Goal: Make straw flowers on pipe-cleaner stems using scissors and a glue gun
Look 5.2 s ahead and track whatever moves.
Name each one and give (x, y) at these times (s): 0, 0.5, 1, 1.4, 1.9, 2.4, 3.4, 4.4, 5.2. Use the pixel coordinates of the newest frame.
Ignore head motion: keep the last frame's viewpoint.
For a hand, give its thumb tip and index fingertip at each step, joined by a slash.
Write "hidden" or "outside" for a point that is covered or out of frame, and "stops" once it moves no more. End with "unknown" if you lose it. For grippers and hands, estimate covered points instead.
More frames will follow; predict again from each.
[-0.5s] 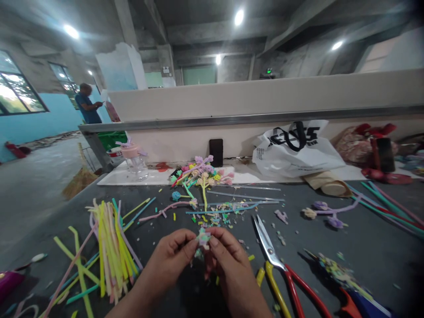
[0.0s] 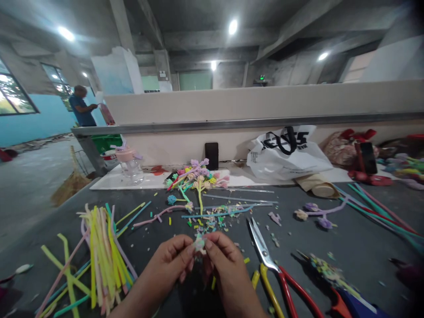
flower on green pipe-cleaner stem: (199, 244) (198, 241) (196, 252) (200, 251) (200, 249) (183, 225) (197, 248) (176, 236) (183, 235)
blue hot glue gun: (341, 290) (341, 290) (341, 290) (341, 290) (341, 290) (341, 290) (341, 290) (341, 290) outside
left hand: (198, 246)/(195, 263) (186, 252)/(192, 251) (181, 252)/(190, 257) (194, 260)/(200, 245) (191, 257)/(197, 254) (186, 229)/(185, 245) (199, 257)/(194, 272) (181, 241)/(180, 248) (185, 246)/(184, 250)
right hand: (205, 240)/(202, 246) (208, 237)/(204, 236) (203, 252)/(202, 240) (205, 250)/(207, 238) (212, 240)/(210, 235) (215, 238)/(211, 233) (199, 254)/(199, 247) outside outside

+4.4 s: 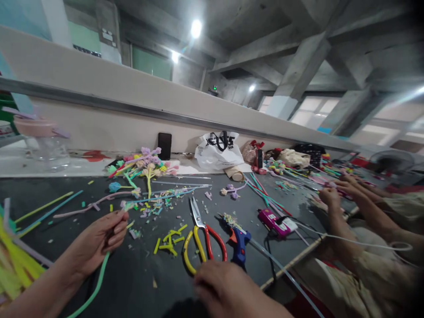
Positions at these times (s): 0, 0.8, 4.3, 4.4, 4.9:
flower on green pipe-cleaner stem: (123, 211) (132, 209) (150, 221) stops
blue hot glue gun: (238, 236) (249, 233) hidden hidden (193, 242)
left hand: (129, 215)/(127, 221) (133, 218)/(132, 222) (151, 225)/(147, 238) (151, 226)/(146, 239) (148, 227)/(146, 237)
right hand: (199, 281)/(195, 290) (249, 234)/(245, 243) unknown

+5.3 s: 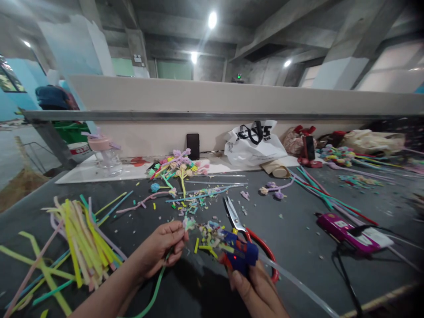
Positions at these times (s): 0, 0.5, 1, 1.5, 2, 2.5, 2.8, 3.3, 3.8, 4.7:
flower on green pipe-cleaner stem: (187, 225) (184, 223) (189, 231) (189, 232) (191, 234) (192, 236) (193, 238) (193, 239) (195, 240) (191, 236)
blue hot glue gun: (236, 249) (283, 231) (272, 233) stops
left hand: (186, 229)/(185, 240) (184, 228)/(184, 240) (187, 235)/(187, 248) (187, 234)/(188, 248) (190, 238)/(190, 251) (191, 240)/(193, 254) (193, 244)/(193, 255) (194, 251)/(191, 259) (192, 251)/(192, 267) (190, 244)/(189, 257)
right hand: (232, 272)/(226, 259) (285, 230)/(276, 230) (264, 238)/(263, 247) (225, 224)/(222, 227) (208, 232)/(206, 240) (204, 237)/(202, 244) (205, 239)/(204, 245) (204, 238)/(204, 245) (204, 241)/(204, 247) (207, 252)/(200, 238)

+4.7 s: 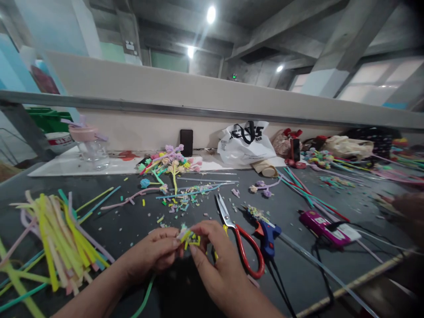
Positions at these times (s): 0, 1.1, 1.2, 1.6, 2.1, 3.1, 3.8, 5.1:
flower on green pipe-cleaner stem: (183, 233) (187, 238) (187, 239) (187, 238) (188, 237) (187, 234) (188, 236) (189, 242)
left hand: (182, 240)/(180, 254) (185, 247)/(182, 264) (185, 249)/(182, 264) (186, 241)/(182, 265) (185, 242)/(181, 265) (185, 241)/(178, 260) (186, 243)/(179, 261) (186, 251)/(177, 268)
right hand: (199, 249)/(192, 234) (196, 247)/(190, 235) (196, 247)/(190, 235) (197, 247)/(191, 238) (198, 247)/(194, 240) (199, 241)/(196, 239) (197, 244)/(196, 250) (191, 254)/(189, 234)

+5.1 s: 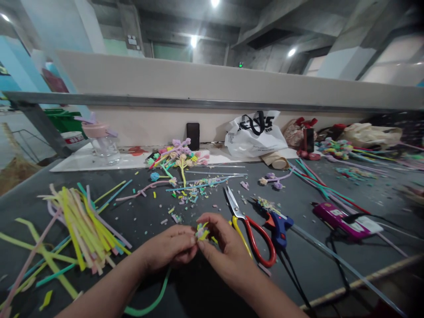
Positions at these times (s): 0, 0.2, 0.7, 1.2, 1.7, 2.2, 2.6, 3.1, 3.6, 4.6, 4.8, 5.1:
flower on green pipe-cleaner stem: (201, 231) (201, 229) (203, 227) (202, 222) (204, 224) (198, 221) (190, 212) (204, 224) (202, 226) stops
left hand: (199, 239)/(191, 255) (200, 238)/(195, 248) (200, 237)/(198, 244) (197, 230)/(193, 243) (198, 232)/(192, 245) (196, 224)/(192, 237) (189, 214)/(186, 227) (200, 227)/(194, 242) (201, 234)/(194, 246) (201, 228)/(194, 242) stops
right hand: (204, 242)/(200, 223) (204, 237)/(200, 223) (204, 234)/(202, 219) (207, 237)/(205, 217) (212, 233)/(210, 233) (214, 234)/(214, 222) (216, 230)/(213, 222) (211, 232)/(209, 222) (210, 233)/(208, 230) (209, 233)/(207, 234) stops

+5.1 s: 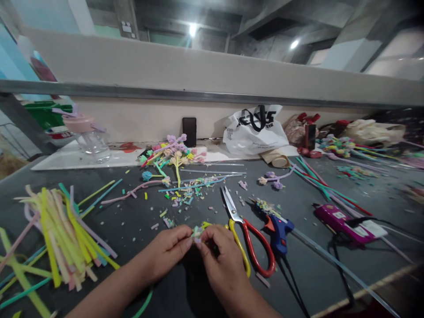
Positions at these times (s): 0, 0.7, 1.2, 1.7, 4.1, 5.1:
flower on green pipe-cleaner stem: (197, 234) (191, 227) (182, 217) (173, 214) (182, 217) (181, 216)
blue hot glue gun: (278, 225) (278, 225) (278, 225) (278, 225) (236, 245) (254, 246)
left hand: (194, 239)/(189, 252) (190, 228)/(188, 240) (180, 219)/(177, 229) (173, 219)/(171, 229) (180, 218)/(178, 232) (178, 218)/(177, 230)
right hand: (202, 241)/(201, 245) (202, 245)/(200, 251) (199, 237)/(194, 240) (261, 253)/(256, 258) (227, 286)/(221, 263) (243, 258)/(237, 241)

